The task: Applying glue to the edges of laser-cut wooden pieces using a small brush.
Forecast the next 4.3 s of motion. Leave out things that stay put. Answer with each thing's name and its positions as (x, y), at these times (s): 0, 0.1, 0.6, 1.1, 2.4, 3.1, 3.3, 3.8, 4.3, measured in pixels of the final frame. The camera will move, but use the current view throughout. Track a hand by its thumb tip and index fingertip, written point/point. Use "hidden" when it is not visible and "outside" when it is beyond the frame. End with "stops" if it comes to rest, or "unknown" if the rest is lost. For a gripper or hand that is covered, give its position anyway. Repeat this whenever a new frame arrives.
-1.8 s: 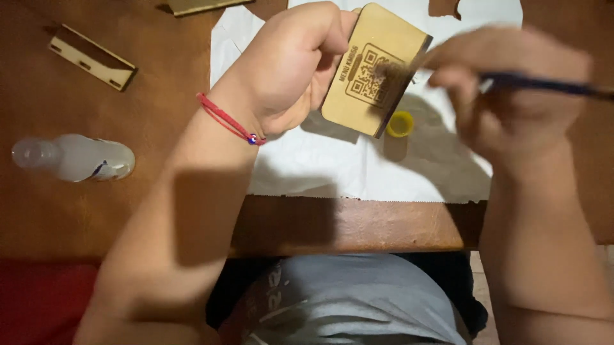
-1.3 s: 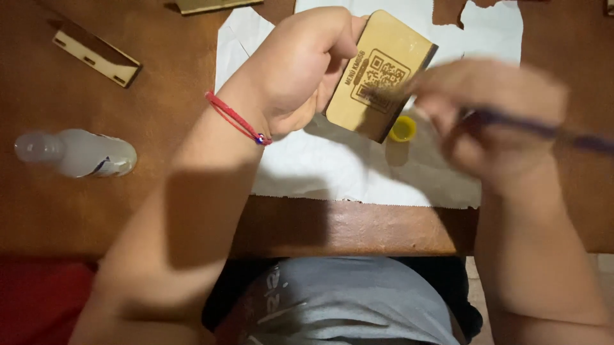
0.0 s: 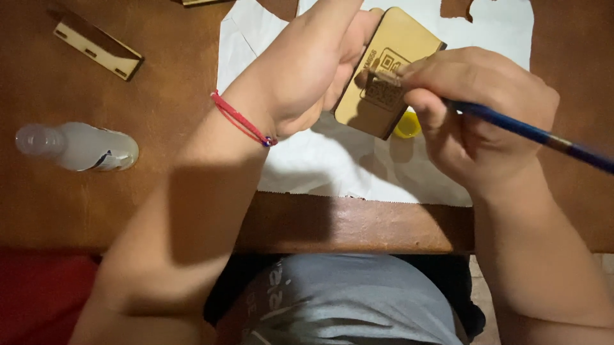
wooden QR code menu sign: (389, 74) (391, 76) (383, 64) (383, 53) (390, 67) (388, 65) (389, 66) (400, 73) (404, 83)
blue-handled paintbrush: (494, 118) (503, 115) (442, 181) (478, 148) (475, 169) (490, 133) (506, 116) (499, 169) (515, 169)
left hand: outside/(438, 50) outside/(436, 61) outside/(416, 53) outside/(425, 2) outside/(419, 20) outside/(426, 2) outside outside/(433, 47) outside/(442, 62)
right hand: (418, 93)/(410, 84) (425, 85)/(417, 71) (372, 144)/(372, 124) (391, 130)/(387, 134) (388, 136)/(383, 124) (403, 121)/(394, 117) (419, 106)/(409, 100) (392, 150)/(385, 137) (423, 128)/(413, 111)

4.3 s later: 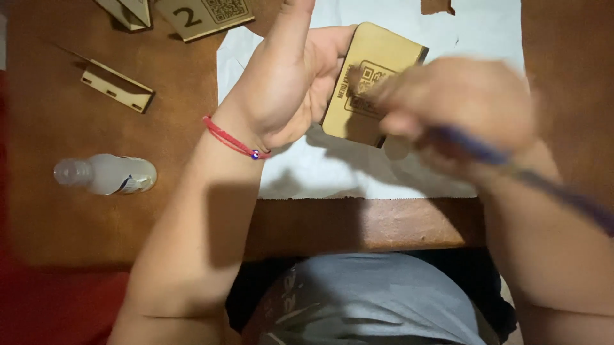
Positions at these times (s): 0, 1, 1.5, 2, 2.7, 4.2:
wooden QR code menu sign: (373, 83) (373, 92) (369, 83) (386, 103) (374, 85) (350, 45)
blue-handled paintbrush: (485, 153) (506, 41) (548, 32) (546, 21) hidden (532, 55)
left hand: outside/(411, 58) outside/(406, 63) outside/(397, 57) outside/(421, 84) outside/(403, 62) outside
right hand: (390, 124)/(386, 108) (445, 39)/(429, 39) (510, 30)/(483, 33) (501, 19)/(457, 24) unknown

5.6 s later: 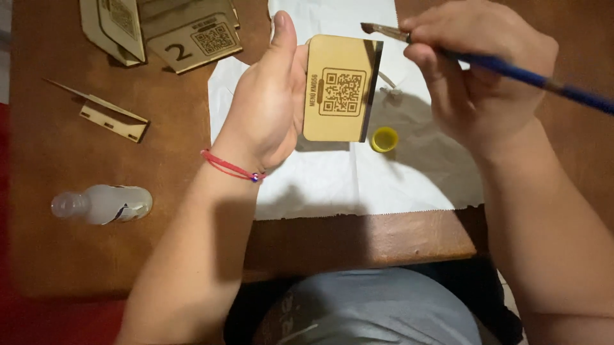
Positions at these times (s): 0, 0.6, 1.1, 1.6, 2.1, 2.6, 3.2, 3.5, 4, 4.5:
wooden QR code menu sign: (342, 89) (334, 86) (341, 91) (349, 99) (346, 97) (358, 109) (355, 109) (351, 106) (357, 105) (342, 86)
blue-handled paintbrush: (494, 65) (462, 86) (489, 101) (475, 72) (485, 100) (494, 12) (480, 77) (459, 118) (484, 64) (420, 169)
left hand: (279, 16)/(356, 45) (267, 11)/(358, 45) (266, 10)/(368, 52) (276, 15)/(386, 60) (266, 9)/(379, 58) (287, 20)/(389, 76) (287, 18)/(392, 69) (285, 22)/(384, 77) (297, 24)/(394, 73) (258, 9)/(366, 47)
right hand: (406, 50)/(413, 45) (364, 121)/(367, 116) (388, 71)/(396, 78) (387, 64)/(399, 61) (395, 77)/(399, 72) (426, 10)/(420, 30) (391, 62)/(396, 59) (359, 100)/(363, 99) (406, 53)/(403, 47) (339, 144)/(347, 136)

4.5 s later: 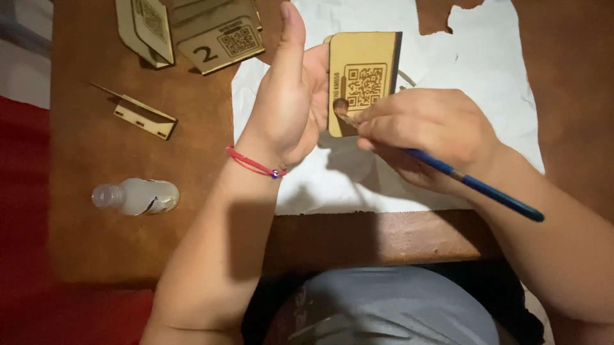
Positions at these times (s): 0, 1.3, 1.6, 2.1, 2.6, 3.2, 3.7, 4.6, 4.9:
wooden QR code menu sign: (364, 83) (339, 47) (341, 49) (345, 55) (369, 73) (369, 71) (369, 71) (380, 86) (375, 79)
blue-handled paintbrush: (441, 166) (465, 69) (462, 66) (486, 56) (492, 103) (484, 121) (488, 120) (481, 132) (480, 131)
left hand: (286, 11)/(388, 45) (249, 8)/outside (250, 10)/outside (259, 12)/outside (291, 24)/(384, 24) (288, 25)/(384, 23) (292, 26)/(381, 21) (293, 22)/(391, 36) (292, 21)/(386, 34)
right hand: (360, 140)/(368, 133) (416, 121)/(422, 120) (416, 119)/(421, 120) (438, 85)/(445, 85) (421, 104)/(425, 94) (402, 111)/(404, 103) (393, 127)/(395, 125) (390, 135)/(392, 123) (391, 126)/(392, 114)

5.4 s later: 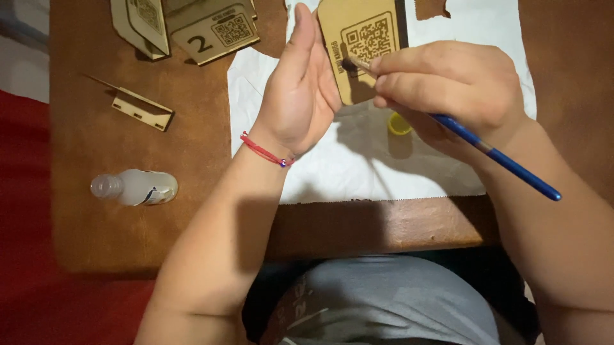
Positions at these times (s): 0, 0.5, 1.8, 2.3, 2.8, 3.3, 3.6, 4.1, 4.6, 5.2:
wooden QR code menu sign: (366, 47) (352, 40) (362, 60) (360, 64) (362, 63) (370, 80) (364, 75) (330, 29) outside outside
blue-handled paintbrush: (451, 126) (469, 122) (464, 137) (480, 108) (486, 96) (485, 117) (516, 67) (492, 80) (520, 94) (478, 95)
left hand: (300, 10)/outside (276, 1)/outside (280, 2)/(384, 8) (280, 3)/(380, 18) outside/(386, 23) (290, 5)/(401, 43) (281, 6)/(388, 34) outside outside (186, 11)/outside
right hand: (377, 95)/(382, 91) (375, 130)/(379, 124) (373, 151)/(375, 144) (396, 133)/(394, 125) (392, 137)/(393, 134) (392, 110)/(390, 118) (422, 57)/(426, 63) (391, 76)/(394, 73) (421, 60)/(417, 66) (404, 57)/(414, 56)

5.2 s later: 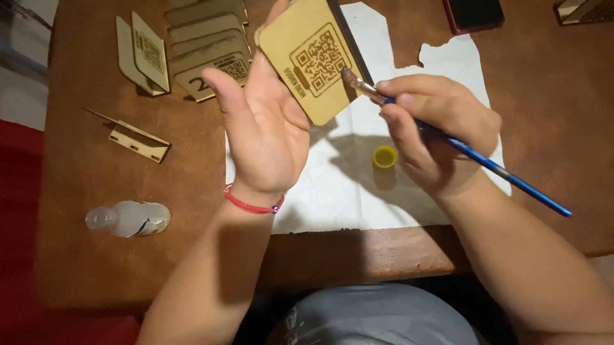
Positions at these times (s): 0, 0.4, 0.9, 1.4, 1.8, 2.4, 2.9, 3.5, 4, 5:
wooden QR code menu sign: (315, 60) (314, 63) (318, 67) (315, 66) (290, 58) (317, 75) (319, 78) (305, 63) (297, 57) (334, 76)
blue-handled paintbrush: (456, 144) (462, 148) (472, 138) (473, 135) (472, 147) (463, 152) (457, 155) (460, 134) (445, 175) (495, 83)
left hand: (203, 71)/(296, 1) (205, 72)/(296, 2) (211, 74)/(300, 6) (209, 75)/(295, 9) (168, 69)/(281, 15) (206, 64)/(311, 16) (215, 65)/(318, 20) (187, 78)/(287, 16) (187, 97)/(268, 21) (223, 58)/(328, 18)
right hand: (391, 109)/(400, 109) (393, 105)/(404, 131) (390, 100)/(405, 129) (392, 99)/(404, 128) (401, 112)/(402, 125) (384, 112)/(395, 133) (383, 111)/(394, 132) (425, 106)/(428, 119) (367, 153)/(387, 145) (475, 81)/(493, 62)

